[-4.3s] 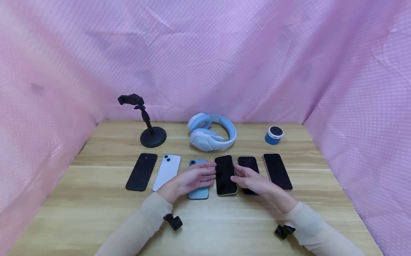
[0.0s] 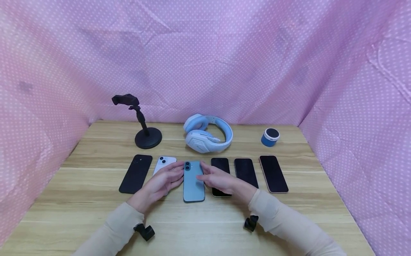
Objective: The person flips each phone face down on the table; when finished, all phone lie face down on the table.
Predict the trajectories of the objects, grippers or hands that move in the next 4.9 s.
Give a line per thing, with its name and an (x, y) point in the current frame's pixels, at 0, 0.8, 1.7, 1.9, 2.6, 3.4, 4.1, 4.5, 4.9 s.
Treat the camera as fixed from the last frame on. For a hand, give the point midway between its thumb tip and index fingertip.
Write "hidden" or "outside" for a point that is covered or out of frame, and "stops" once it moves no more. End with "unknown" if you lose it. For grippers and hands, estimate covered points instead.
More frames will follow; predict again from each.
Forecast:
left hand: (179, 168) (180, 163) (188, 168) (190, 169) (191, 170) (189, 170) (185, 170) (183, 170) unknown

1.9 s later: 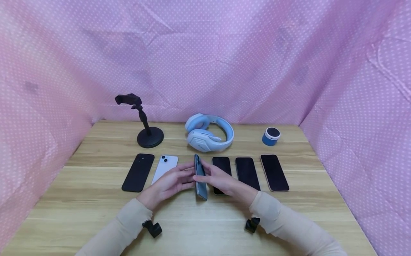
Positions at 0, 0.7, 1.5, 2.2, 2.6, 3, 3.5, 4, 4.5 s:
right hand: (194, 167) (194, 167) (199, 165) (201, 165) (200, 167) (201, 171) (199, 171) (192, 162) (173, 165)

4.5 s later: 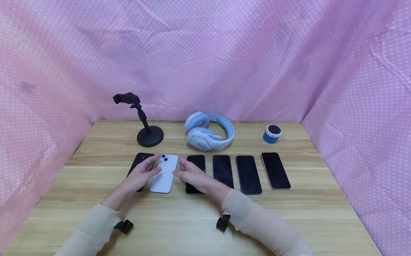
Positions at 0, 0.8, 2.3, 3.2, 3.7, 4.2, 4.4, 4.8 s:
white phone: (164, 173) (163, 173) (163, 172) (164, 170) (168, 169) (169, 169) stops
left hand: (157, 163) (155, 164) (150, 162) (149, 159) (157, 159) (160, 160) (160, 160) (162, 163)
right hand: (173, 164) (165, 166) (165, 166) (164, 165) (163, 162) (165, 162) stops

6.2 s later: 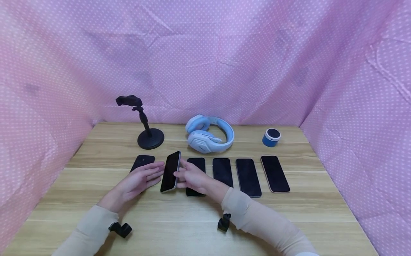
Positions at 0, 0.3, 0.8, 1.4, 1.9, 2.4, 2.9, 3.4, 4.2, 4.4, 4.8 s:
left hand: (156, 168) (155, 166) (153, 165) (147, 158) (121, 155) (119, 165) stops
right hand: (170, 167) (171, 168) (171, 172) (169, 164) (148, 167) (140, 172) (137, 173) (136, 174) unknown

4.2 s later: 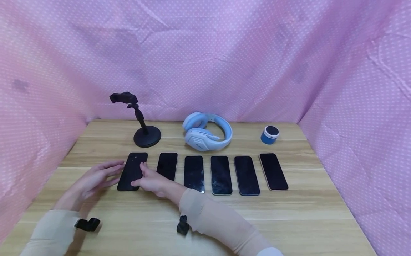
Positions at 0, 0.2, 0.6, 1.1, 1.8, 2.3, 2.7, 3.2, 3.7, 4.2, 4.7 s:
black phone: (132, 171) (132, 171) (133, 171) (132, 172) (132, 171) (132, 168) (136, 168) (142, 169) (140, 172) stops
left hand: (117, 165) (118, 166) (117, 165) (116, 164) (116, 164) (114, 161) (123, 162) (130, 163) (129, 163) (127, 164) (125, 163)

